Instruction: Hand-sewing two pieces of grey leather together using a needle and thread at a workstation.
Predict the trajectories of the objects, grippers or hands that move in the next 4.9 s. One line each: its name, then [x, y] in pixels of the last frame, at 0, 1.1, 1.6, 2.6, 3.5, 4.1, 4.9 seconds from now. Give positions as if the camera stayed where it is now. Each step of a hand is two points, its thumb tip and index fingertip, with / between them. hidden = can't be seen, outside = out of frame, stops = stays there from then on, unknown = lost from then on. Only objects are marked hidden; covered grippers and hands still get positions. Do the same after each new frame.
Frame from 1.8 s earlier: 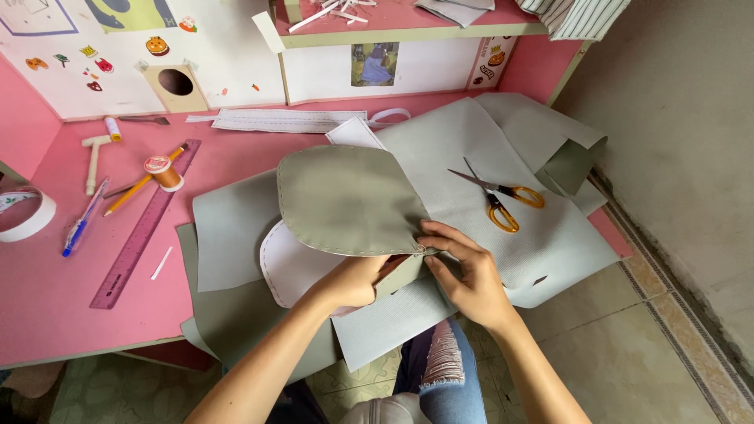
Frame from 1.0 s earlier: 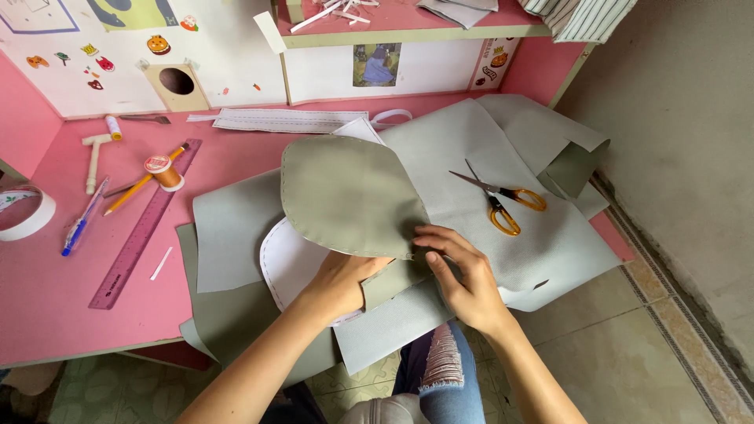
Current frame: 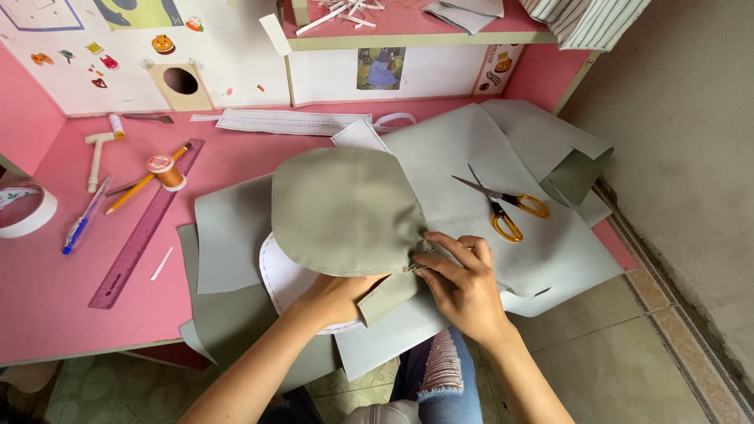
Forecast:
grey leather pouch with white lining: [348, 221] [344, 227] [357, 224] [361, 221] [370, 225] [369, 225] [364, 228]
left hand: [386, 294]/[396, 278] [378, 297]/[409, 272] [404, 284]/[413, 267] [390, 294]/[416, 251] [310, 279]/[314, 293] [329, 271]/[333, 279] [323, 271]/[328, 277]
right hand: [419, 268]/[414, 258] [421, 273]/[417, 266] [431, 272]/[424, 266] [434, 274]/[430, 260] [447, 258]/[447, 252] [445, 252]/[433, 250] [439, 262]/[428, 246]

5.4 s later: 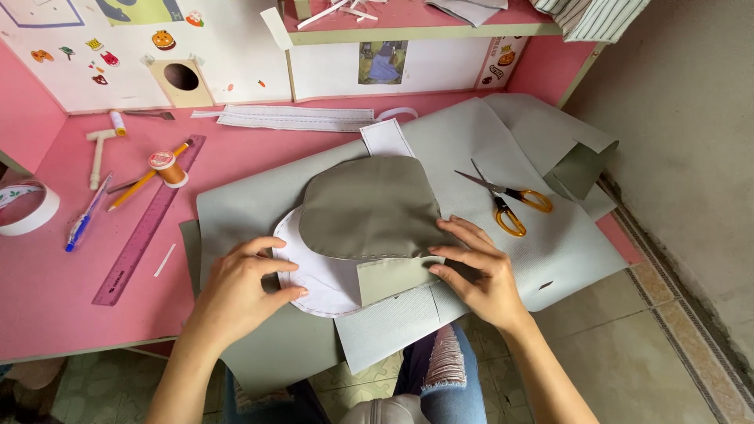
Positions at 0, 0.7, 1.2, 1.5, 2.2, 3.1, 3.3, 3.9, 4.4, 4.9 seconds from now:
grey leather pouch with white lining: [369, 224] [369, 220] [357, 221] [354, 226] [349, 227] [345, 227] [346, 229] [344, 229] [346, 229] [353, 226]
sewing needle with white thread: hidden hidden hidden hidden hidden hidden hidden hidden [244, 274] [308, 298]
left hand: [296, 293]/[295, 271] [343, 236]/[347, 243] [338, 236]/[336, 239] [324, 238]/[325, 243] [313, 255]/[316, 251] [303, 287]/[310, 282] [292, 290]/[308, 288] [280, 295]/[304, 278] [229, 280]/[243, 259] [307, 304]/[305, 303]
right hand: [431, 266]/[429, 249] [430, 247]/[427, 251] [408, 257]/[407, 257] [405, 264]/[402, 268] [396, 266]/[390, 261] [406, 260]/[396, 256] [404, 259]/[394, 256] [404, 261]/[396, 257] [421, 250]/[414, 249] [439, 274]/[436, 268]

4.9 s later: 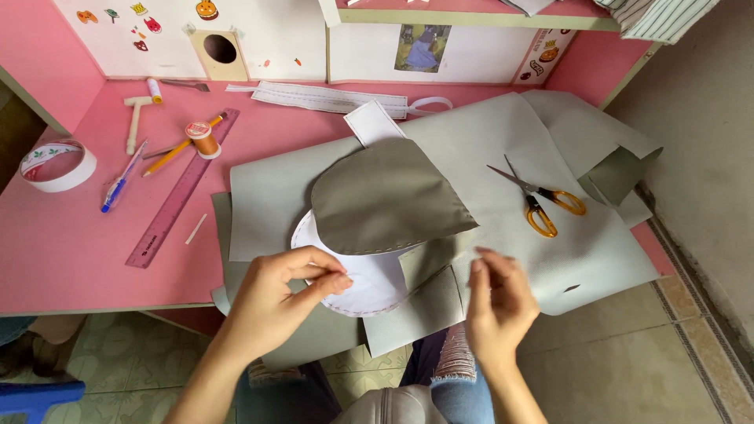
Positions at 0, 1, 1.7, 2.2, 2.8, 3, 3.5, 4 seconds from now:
grey leather pouch with white lining: [386, 210] [386, 210] [386, 210] [414, 209] [424, 220] [432, 209] [440, 250] [501, 222]
sewing needle with white thread: [349, 276] [415, 304] [495, 277] [434, 317] [438, 300] [434, 278] hidden hidden
left hand: [348, 281]/[345, 281] [411, 299]/[435, 298] [384, 276]/[421, 247] [469, 256]/[465, 272] [388, 272]/[426, 253] [427, 233]/[452, 228] [455, 312]/[501, 304] [544, 321]/[568, 254]
right hand: [479, 264]/[476, 258] [429, 319]/[418, 315] [495, 281]/[495, 283] [435, 322]/[425, 321] [442, 305]/[438, 304] [433, 279]/[432, 284] [493, 251]/[493, 241] [538, 229]/[529, 244]

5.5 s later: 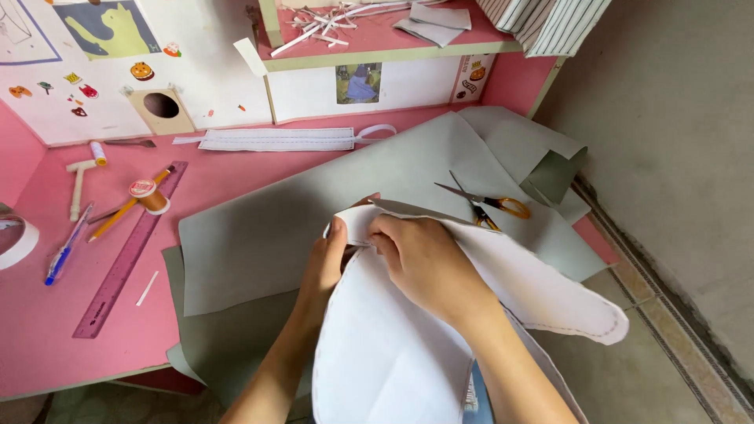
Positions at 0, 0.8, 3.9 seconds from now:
grey leather pouch with white lining: [406, 300] [392, 311] [424, 261]
left hand: [350, 209]/[395, 222] [349, 193]/[381, 215] [460, 363]/[413, 258]
right hand: [380, 238]/[371, 247] [392, 279]/[388, 289] unknown

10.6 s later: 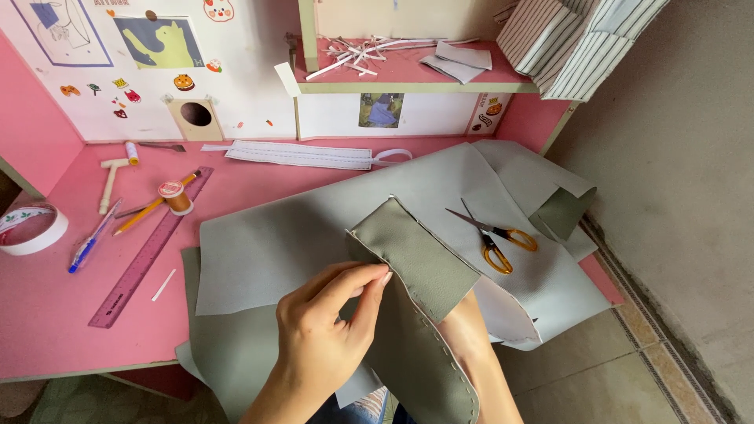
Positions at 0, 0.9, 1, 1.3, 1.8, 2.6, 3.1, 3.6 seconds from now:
grey leather pouch with white lining: [412, 300] [415, 302] [414, 302] [412, 303] [412, 304] [422, 298] [408, 285] [412, 266]
sewing needle with white thread: [389, 270] [390, 267] [391, 267] [388, 264] [386, 262] [399, 242] [372, 231] [264, 280]
left hand: [379, 274]/[380, 270] [385, 272]/[386, 268] [385, 271]/[386, 267] [378, 267]/[379, 267] [383, 265]/[381, 268] [376, 247]/[379, 245] [333, 216]/[351, 205] [249, 199]/[279, 202]
right hand: [329, 419]/[323, 422] [364, 328]/[360, 327] [354, 329]/[348, 328] [327, 353]/[313, 347] [438, 293]/[433, 287] [424, 263]/[418, 276] [404, 248]/[407, 269] [425, 232]/[417, 232]

